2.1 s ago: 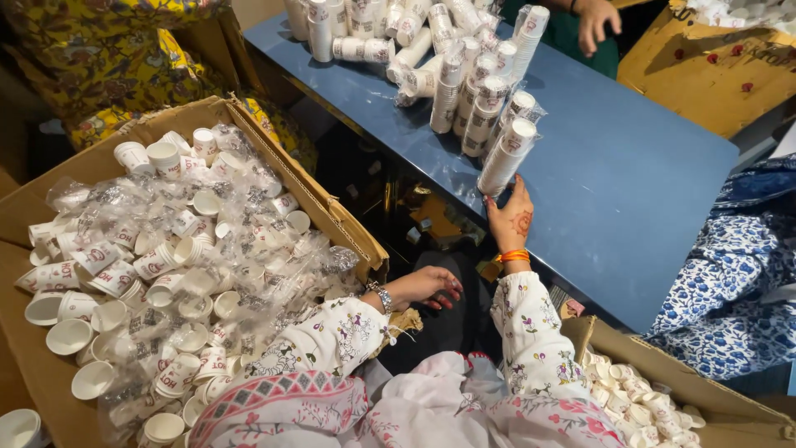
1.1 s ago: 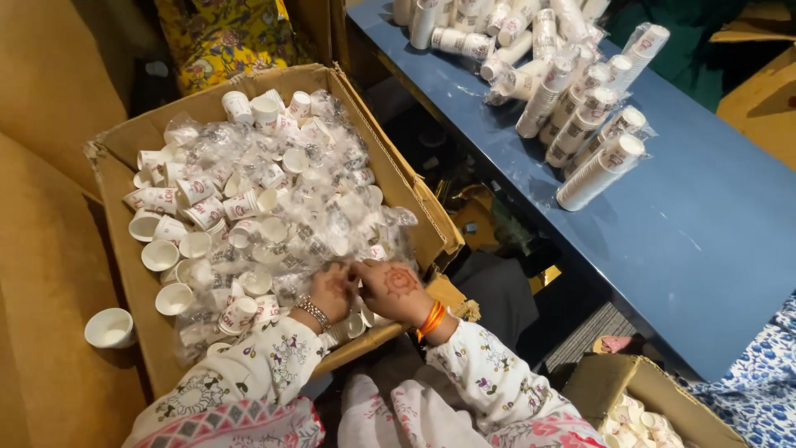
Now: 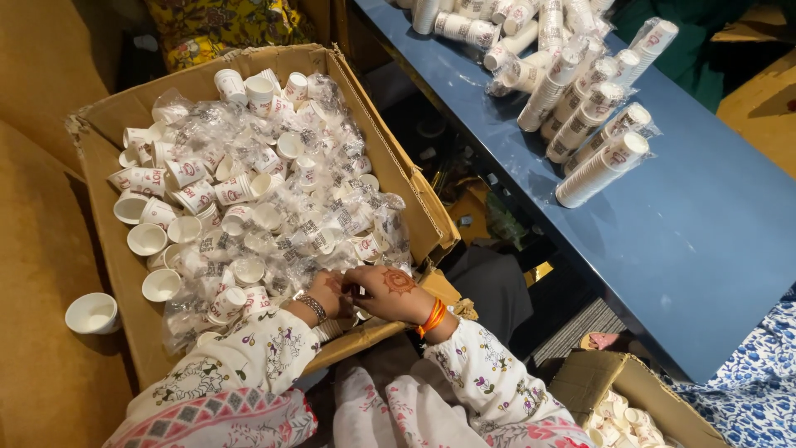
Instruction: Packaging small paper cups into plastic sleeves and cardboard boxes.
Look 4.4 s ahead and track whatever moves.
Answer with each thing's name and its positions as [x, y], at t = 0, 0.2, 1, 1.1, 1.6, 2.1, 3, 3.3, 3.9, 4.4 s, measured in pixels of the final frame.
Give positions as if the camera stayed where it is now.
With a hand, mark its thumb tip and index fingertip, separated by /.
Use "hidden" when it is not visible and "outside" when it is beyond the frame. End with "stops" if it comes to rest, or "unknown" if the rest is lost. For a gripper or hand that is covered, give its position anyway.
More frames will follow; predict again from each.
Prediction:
growing stack of white paper cups: hidden hidden [349, 270] [352, 268] [353, 254] [353, 237] [344, 237] [346, 243] [357, 248] [380, 248]
handful of white paper cups: hidden hidden hidden hidden hidden hidden hidden [296, 126] [313, 233] [336, 245]
left hand: [350, 307]/[346, 299] [350, 308]/[346, 298] [363, 258]/[365, 264] [365, 258]/[373, 250] [332, 247]/[357, 230] [337, 198]/[337, 200] [320, 107]/[316, 88] [303, 148]/[303, 130] [308, 212]/[330, 211] [342, 237]/[340, 221]
right hand: [349, 301]/[343, 288] [346, 297]/[344, 287] [354, 278]/[346, 245] [361, 265]/[350, 238] [286, 300]/[283, 289] [338, 248]/[347, 221] [328, 248]/[336, 223] [331, 256]/[338, 230] [343, 264]/[357, 209] [365, 259]/[365, 229]

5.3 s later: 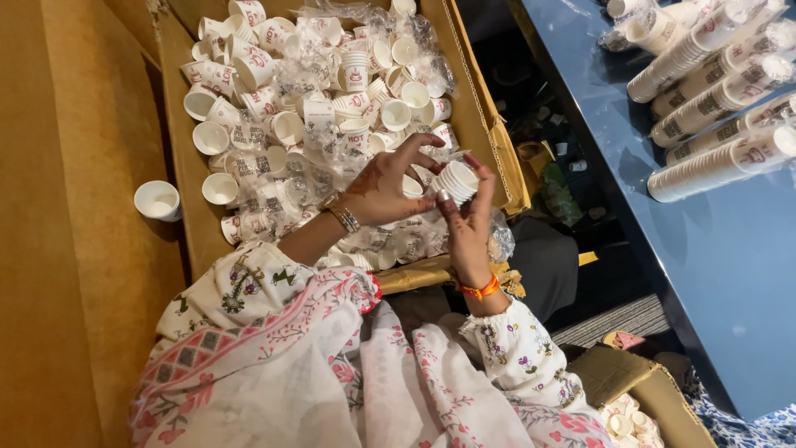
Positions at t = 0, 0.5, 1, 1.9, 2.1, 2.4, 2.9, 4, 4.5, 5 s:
growing stack of white paper cups: [454, 184] [430, 206] [623, 217] [774, 242] [774, 242] [774, 242] [710, 216] [716, 201] [717, 205] [713, 207]
short stack of white paper cups: hidden hidden hidden [521, 214] [600, 285] outside [727, 212] hidden hidden hidden
bunch of nested paper cups: hidden hidden hidden hidden hidden hidden hidden [363, 66] [390, 64] [463, 180]
left hand: [433, 202]/[439, 145] [442, 171]/[444, 153] [376, 157]/[370, 120] [521, 188]/[528, 202] [578, 235]/[589, 244] [523, 219]/[539, 214] [397, 192]/[388, 153] [407, 105]/[405, 77] [399, 78]/[396, 54] [473, 166]/[483, 131]
right hand: [438, 195]/[467, 160] [408, 222]/[436, 168] [610, 242]/[661, 223] [684, 269]/[776, 247] [605, 296]/[645, 260] outside [691, 202]/[734, 209] [669, 204]/[725, 200] [673, 209]/[721, 207] [669, 212]/[728, 215]

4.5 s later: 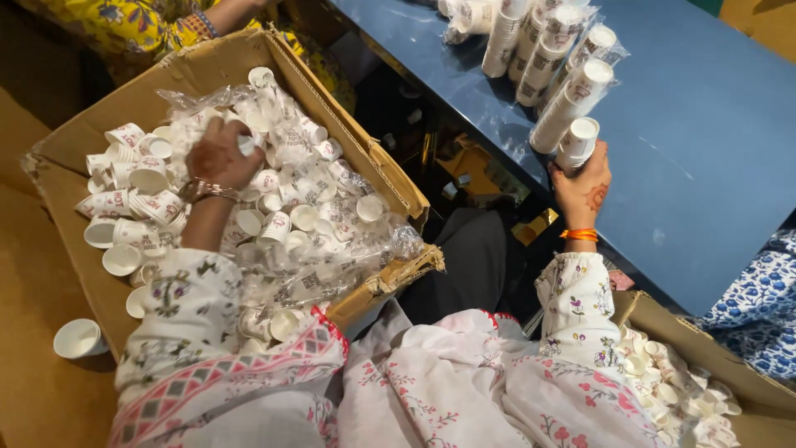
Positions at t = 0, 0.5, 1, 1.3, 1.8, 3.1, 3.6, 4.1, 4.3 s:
growing stack of white paper cups: [575, 147] [576, 148] [555, 153] [555, 153] [555, 153] [586, 129] stops
bunch of nested paper cups: [246, 146] [324, 233] [345, 250] [336, 238] [370, 252] [607, 105] [599, 112] stops
left hand: [258, 155]/[245, 136] [318, 221]/[328, 179] [345, 237]/[352, 199] [308, 205]/[317, 197] [343, 224]/[372, 215] [354, 245]/[352, 225] [349, 269]/[331, 214] [348, 288]/[354, 261] [343, 296]/[348, 266]
right hand: [549, 162]/[583, 145] [550, 164]/[597, 147] [365, 241]/[359, 204] [354, 253]/[353, 214] [362, 269]/[378, 217] [577, 120]/[630, 93] [400, 200]/[400, 183] [350, 268]/[343, 248] [351, 267]/[346, 245]

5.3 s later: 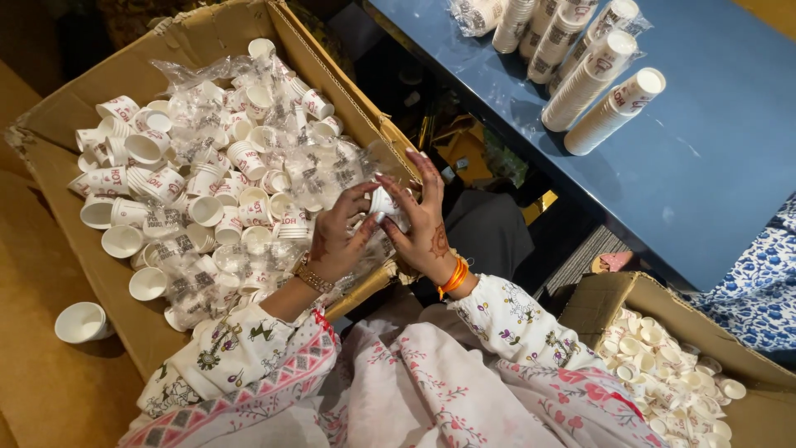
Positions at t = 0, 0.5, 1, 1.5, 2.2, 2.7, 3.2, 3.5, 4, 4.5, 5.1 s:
short stack of white paper cups: [387, 205] [691, 84] [642, 80] [650, 82] stops
clear plastic sleeve: hidden hidden hidden [407, 221] [400, 225] [416, 211] [441, 190] [429, 182] [439, 185] [477, 257] [607, 257]
left hand: [379, 215]/[370, 181] [391, 244]/[399, 221] [394, 251]/[402, 232] [386, 236]/[395, 216] [392, 249]/[395, 209] [396, 239]/[394, 196] [357, 195]/[361, 188] [339, 194]/[344, 190] [338, 200]/[337, 180] [388, 229]/[396, 215] [577, 145]/[579, 149]
right hand: [385, 214]/[385, 174] [635, 95]/[704, 80] [613, 99]/[654, 77] [569, 161]/[589, 140] [416, 236]/[403, 201] [444, 228]/[445, 219] [540, 179]/[551, 173] [487, 202]/[494, 171] [517, 195]/[525, 196] [477, 233]/[461, 199] [643, 195]/[604, 169]

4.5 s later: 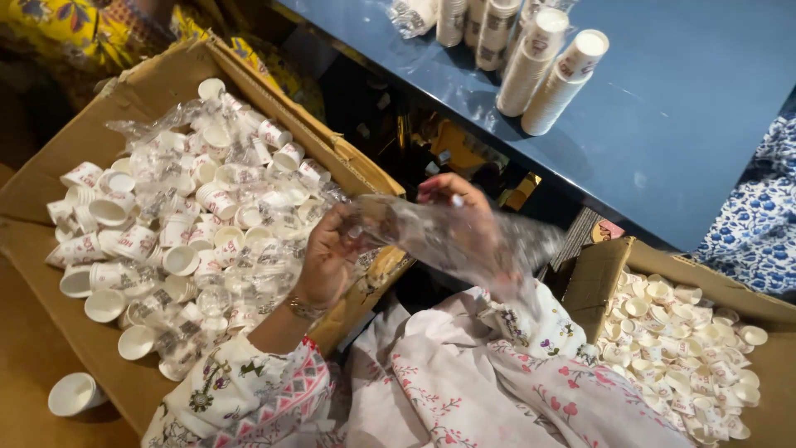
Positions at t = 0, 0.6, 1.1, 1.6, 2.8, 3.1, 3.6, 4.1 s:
growing stack of white paper cups: [563, 83] [563, 83] [563, 83] [563, 83] [668, 73] [603, 114] [544, 155] [563, 155]
clear plastic sleeve: [454, 243] [595, 218] [700, 24] outside [674, 77] [611, 124] [543, 156] [562, 156]
left hand: [361, 230]/[367, 216] [536, 116]/[539, 120] [592, 6]/[585, 17] [564, 32]/[554, 40] [589, 51]/[571, 60] [532, 59]/[521, 72] [542, 87]/[529, 93] [552, 109]/[544, 97]
right hand: [448, 219]/[431, 189] [605, 153]/[566, 135] [631, 22]/[626, 14] [607, 43]/[603, 45] [609, 78]/[607, 73] [569, 85]/[566, 86] [535, 130]/[530, 107] [580, 99]/[562, 104]

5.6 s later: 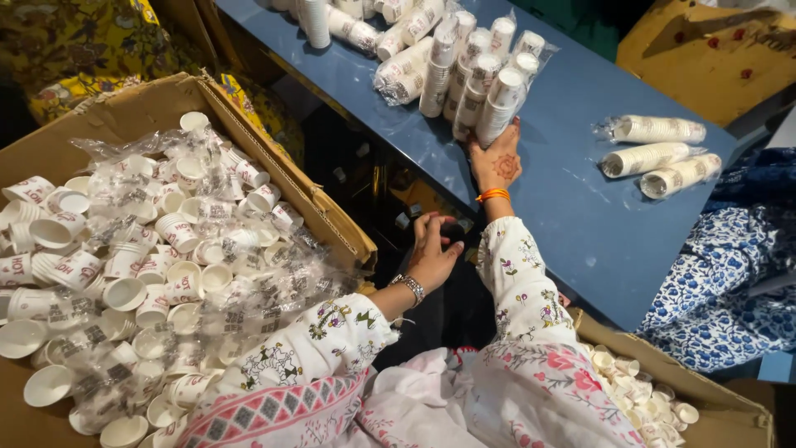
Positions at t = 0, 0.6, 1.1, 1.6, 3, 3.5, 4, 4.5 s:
few nested white paper cups: hidden hidden hidden hidden [291, 277] [287, 285] [288, 302] [289, 297]
left hand: [461, 246]/[453, 220] [460, 259]/[452, 229] [389, 272]/[393, 256] [327, 303]/[337, 285] [228, 267]/[225, 234] [280, 279]/[279, 260] [238, 285]/[225, 274] [254, 289]/[251, 281]
right hand: [471, 137]/[512, 121] [472, 134]/[517, 118] [454, 223]/[472, 187] [284, 250]/[278, 231] [295, 317]/[274, 273] [282, 295]/[285, 259] [286, 323]/[289, 293] [284, 316]/[288, 277]

